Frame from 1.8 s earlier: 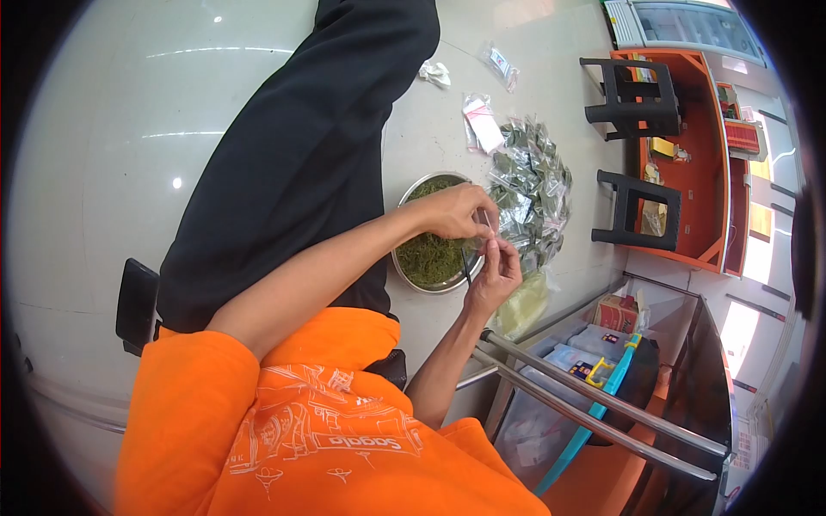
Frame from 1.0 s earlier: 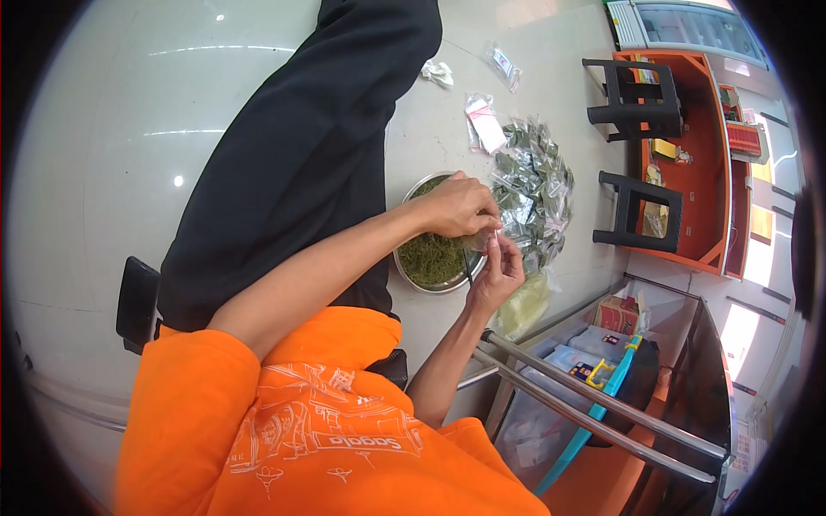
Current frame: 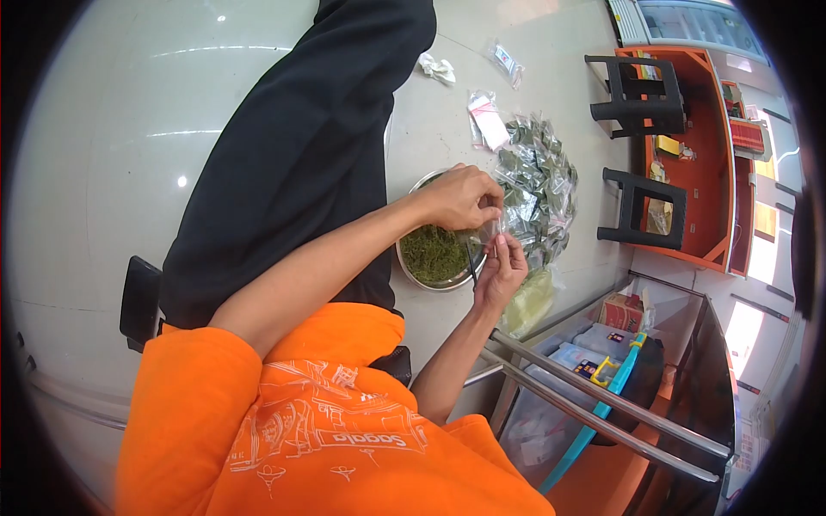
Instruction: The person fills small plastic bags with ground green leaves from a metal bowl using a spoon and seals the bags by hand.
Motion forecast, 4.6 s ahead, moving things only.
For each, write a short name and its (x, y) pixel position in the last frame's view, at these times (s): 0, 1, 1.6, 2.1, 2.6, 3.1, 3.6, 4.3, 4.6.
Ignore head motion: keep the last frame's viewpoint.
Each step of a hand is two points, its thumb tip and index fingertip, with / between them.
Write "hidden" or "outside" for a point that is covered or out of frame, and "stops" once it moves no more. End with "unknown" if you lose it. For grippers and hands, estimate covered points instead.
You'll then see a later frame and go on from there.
small clear zip bag: hidden hidden (492, 153) (507, 182) (514, 198) (499, 200) (501, 207) (500, 219) (499, 219)
left hand: (496, 216)/(492, 211) (492, 163)/(480, 165) (482, 133)/(475, 148) (497, 182)/(495, 185) (510, 210)/(500, 207) (500, 192)/(493, 192) (485, 202)/(472, 201) (489, 225)/(509, 202) (489, 220)/(498, 202)
right hand: (499, 238)/(502, 233) (493, 132)/(502, 125) (511, 143)/(513, 134) (517, 207)/(525, 195) (520, 205)/(513, 197) (504, 197)/(505, 193) (503, 202)/(510, 198) (482, 219)/(492, 201) (494, 221)/(496, 206)

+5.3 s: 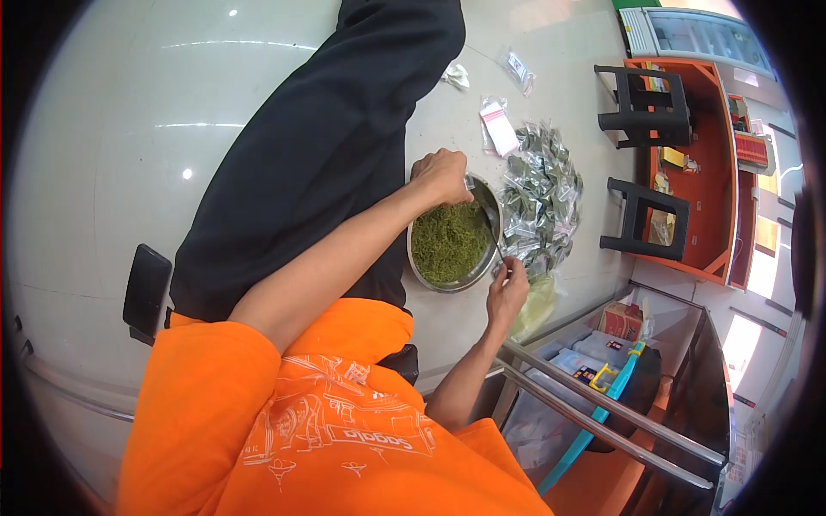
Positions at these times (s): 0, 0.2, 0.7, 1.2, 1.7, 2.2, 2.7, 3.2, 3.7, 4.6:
small clear zip bag: (467, 184) (471, 184) (468, 181) (474, 173) (479, 183) (481, 202) (481, 223) (486, 234) (494, 228) (493, 211)
black spoon: (493, 237) (493, 240) (473, 249) (491, 254) (484, 256) (486, 260) (505, 257) (508, 257) (517, 243) (531, 235)
left hand: (469, 201)/(450, 177) (475, 198)/(456, 177) (472, 195)/(453, 174) (481, 183)/(461, 160) (482, 200)/(472, 174) (473, 221)/(476, 197) (467, 236)/(480, 212) (471, 248)/(484, 221) (487, 249)/(492, 223) (496, 235)/(492, 201)
right hand: (502, 266)/(503, 262) (500, 269)/(501, 261) (481, 267)/(480, 260) (491, 278)/(491, 277) (485, 280)/(484, 280) (486, 281)/(485, 282) (509, 283)/(510, 283) (510, 273)/(511, 273) (519, 264)/(521, 257) (532, 271)/(536, 265)

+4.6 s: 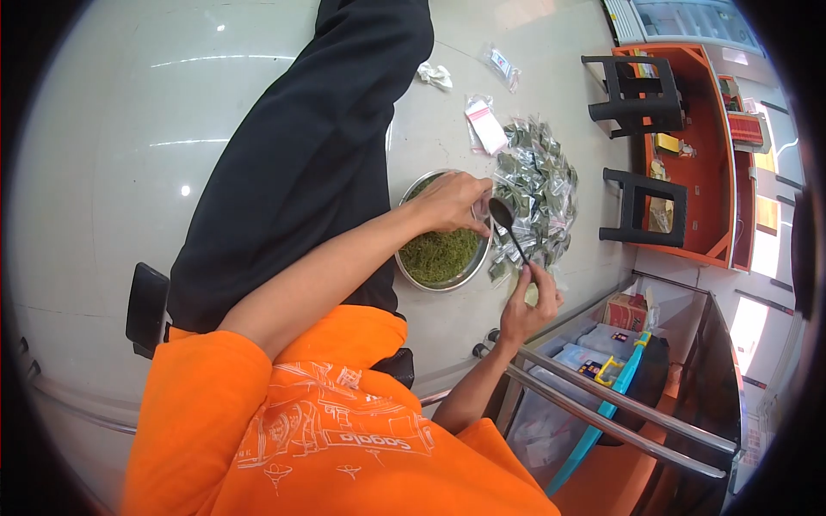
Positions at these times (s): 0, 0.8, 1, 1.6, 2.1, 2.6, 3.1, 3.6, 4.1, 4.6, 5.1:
small clear zip bag: (480, 210) (473, 217) (474, 220) (487, 211) (487, 216) (484, 224) (475, 230) stops
black spoon: (511, 232) (459, 251) stops
left hand: (485, 235)/(479, 200) (488, 216)/(486, 208) (487, 219)/(486, 211) (485, 206)/(493, 204) (487, 206)/(494, 205) (489, 218)/(489, 214) stops
right hand: (525, 268)/(528, 262) (497, 226)/(497, 220) (499, 229)/(500, 225) (512, 229)/(525, 216) (505, 230)/(508, 222) (501, 232)/(505, 228) (494, 233)/(496, 230) (489, 229)/(489, 226) (496, 230)/(497, 228) (500, 232)/(500, 232) (493, 228)/(491, 226)

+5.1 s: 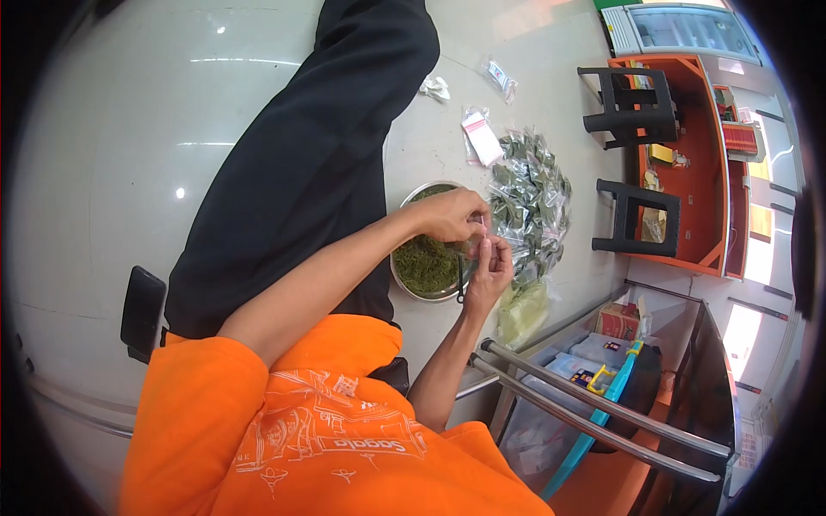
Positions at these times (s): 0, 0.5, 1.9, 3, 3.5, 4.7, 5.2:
small clear zip bag: (472, 240) (474, 238) (565, 202) hidden hidden hidden hidden
small clear zip bag: hidden hidden hidden (488, 146) (486, 213) (496, 253) (493, 254)
left hand: (484, 235)/(482, 229) (484, 232)/(483, 224) (489, 221)/(480, 215) (486, 190)/(471, 194) (486, 206)/(483, 211) (500, 255)/(489, 249) (491, 249)/(479, 248)
right hand: (487, 240)/(485, 238) (486, 233)/(485, 234) (558, 194)/(568, 196) (487, 141)/(492, 144) (488, 236)/(492, 231) (491, 259)/(490, 250) (495, 256)/(492, 253)

